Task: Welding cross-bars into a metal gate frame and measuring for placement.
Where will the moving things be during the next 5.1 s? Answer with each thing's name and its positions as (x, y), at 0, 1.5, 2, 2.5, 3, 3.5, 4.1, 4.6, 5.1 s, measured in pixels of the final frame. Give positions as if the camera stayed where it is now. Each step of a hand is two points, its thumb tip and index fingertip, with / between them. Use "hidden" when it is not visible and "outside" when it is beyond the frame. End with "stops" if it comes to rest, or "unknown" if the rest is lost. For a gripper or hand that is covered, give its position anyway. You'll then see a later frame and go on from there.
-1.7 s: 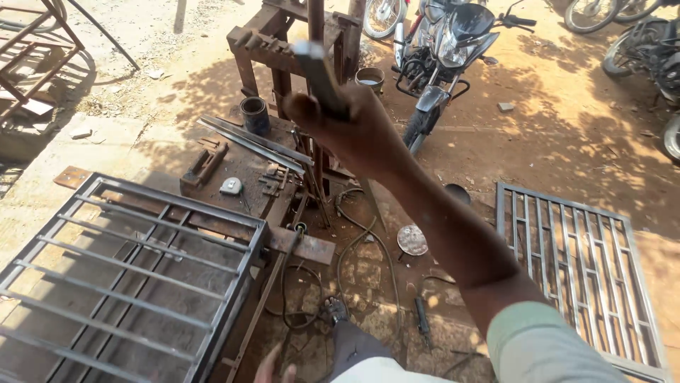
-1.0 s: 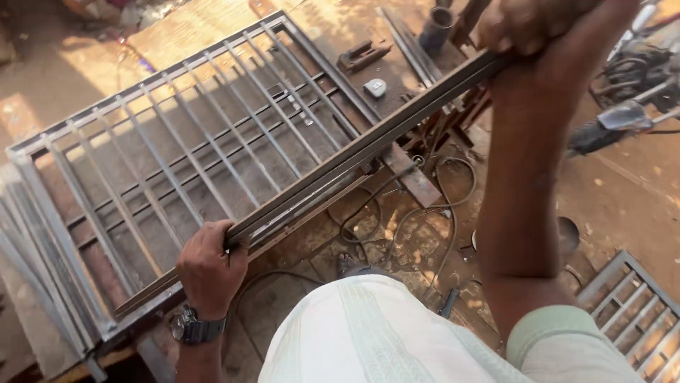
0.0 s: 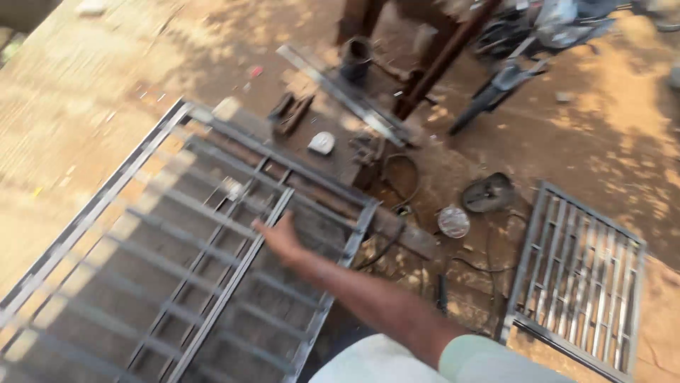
square steel cross-bar: (225, 287) (182, 334) (187, 323) (183, 322) (177, 328) (136, 373) (144, 353) (152, 340) (131, 330)
square steel cross-bar: (232, 290) (213, 316) (205, 311) (202, 308) (209, 315) (192, 363) (192, 363) (192, 363) (166, 357)
white tape measure: (321, 143) (321, 143) (321, 143) (321, 143) (321, 143) (321, 143) (321, 143) (321, 143) (311, 164)
left hand: (177, 382)/(163, 382) (179, 362)/(156, 377) (169, 355)/(155, 369) (162, 356)/(151, 370) (145, 365)/(150, 369) outside outside outside (163, 374)/(143, 371)
right hand: (253, 223)/(276, 213) (256, 229)/(252, 223) (275, 210)/(273, 198) (264, 219)/(263, 205) (256, 217)/(256, 209) (238, 239)/(231, 233) (225, 242)/(219, 235) (288, 162)/(291, 146) (312, 175)/(312, 150)

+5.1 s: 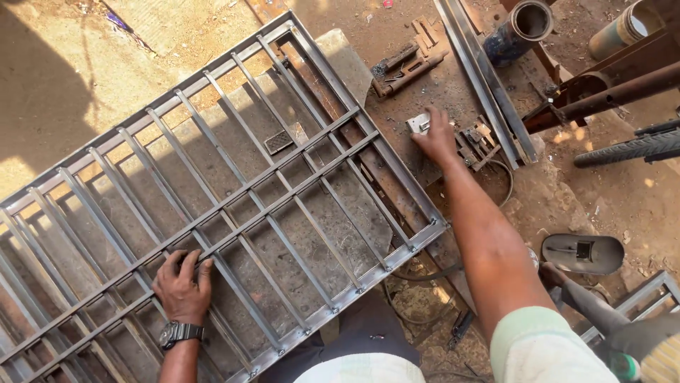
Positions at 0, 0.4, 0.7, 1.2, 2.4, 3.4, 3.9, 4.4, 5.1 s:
square steel cross-bar: (202, 219) (202, 219) (202, 219) (202, 219) (202, 219) (202, 219) (188, 224) (169, 229) (158, 226)
square steel cross-bar: (218, 247) (221, 231) (216, 235) (213, 233) (209, 230) (207, 231) (188, 247) stops
white tape measure: (421, 124) (437, 230) (435, 256) (543, 379) (478, 287) (478, 285) (486, 297) (380, 168) (382, 168)
left hand: (211, 262)/(197, 251) (208, 246)/(202, 240) (206, 247)/(200, 240) (203, 244)/(198, 239) (199, 239)/(193, 234) (199, 237)/(195, 234) (197, 245)/(186, 233) (219, 202)/(209, 186) (213, 193)/(209, 185)
right hand: (416, 137)/(430, 109) (429, 237)/(438, 209) (434, 268)/(437, 240) (526, 375)/(535, 357) (460, 288)/(472, 278) (460, 286)/(472, 278) (467, 290)/(477, 282) (370, 172)/(381, 165) (370, 172)/(382, 166)

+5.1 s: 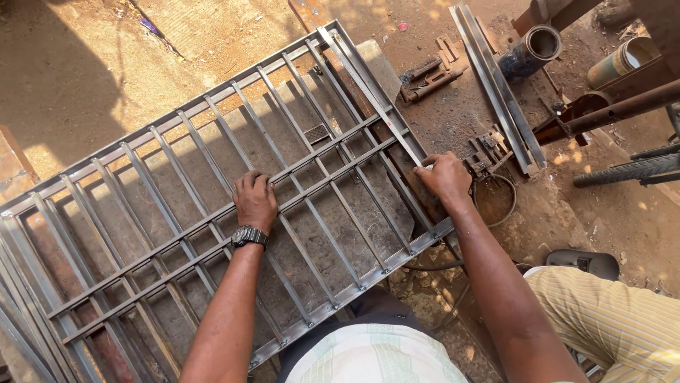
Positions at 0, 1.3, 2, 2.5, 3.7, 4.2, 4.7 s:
square steel cross-bar: (232, 209) (231, 207) (234, 207) (230, 209) (241, 205) (236, 218) (213, 234)
white tape measure: (428, 167) (490, 250) (490, 255) (492, 256) hidden (436, 157) (436, 157)
blue and black welding electrode holder: (488, 233) (488, 233) (488, 233) (488, 233) hidden hidden (505, 227)
left hand: (271, 185)/(267, 178) (270, 185)/(267, 176) (268, 184)/(264, 176) (267, 184)/(264, 177) (271, 192)/(270, 182) (268, 199)/(268, 188) (264, 197)/(261, 191)
right hand: (415, 171)/(426, 166) (472, 248)/(483, 241) (473, 254)/(482, 247) (474, 253)/(483, 246) unknown

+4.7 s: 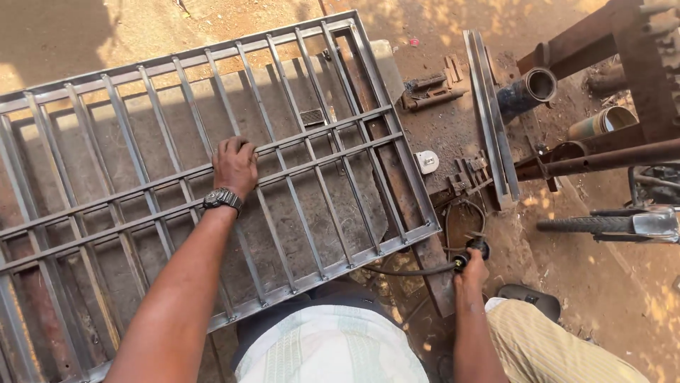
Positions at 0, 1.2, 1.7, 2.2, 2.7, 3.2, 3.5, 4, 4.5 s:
blue and black welding electrode holder: (471, 253) (432, 125) (425, 132) (422, 135) (421, 136) stops
right hand: (469, 249)/(467, 249) (400, 164)/(447, 125) (397, 175)/(437, 136) (394, 178)/(435, 138) stops

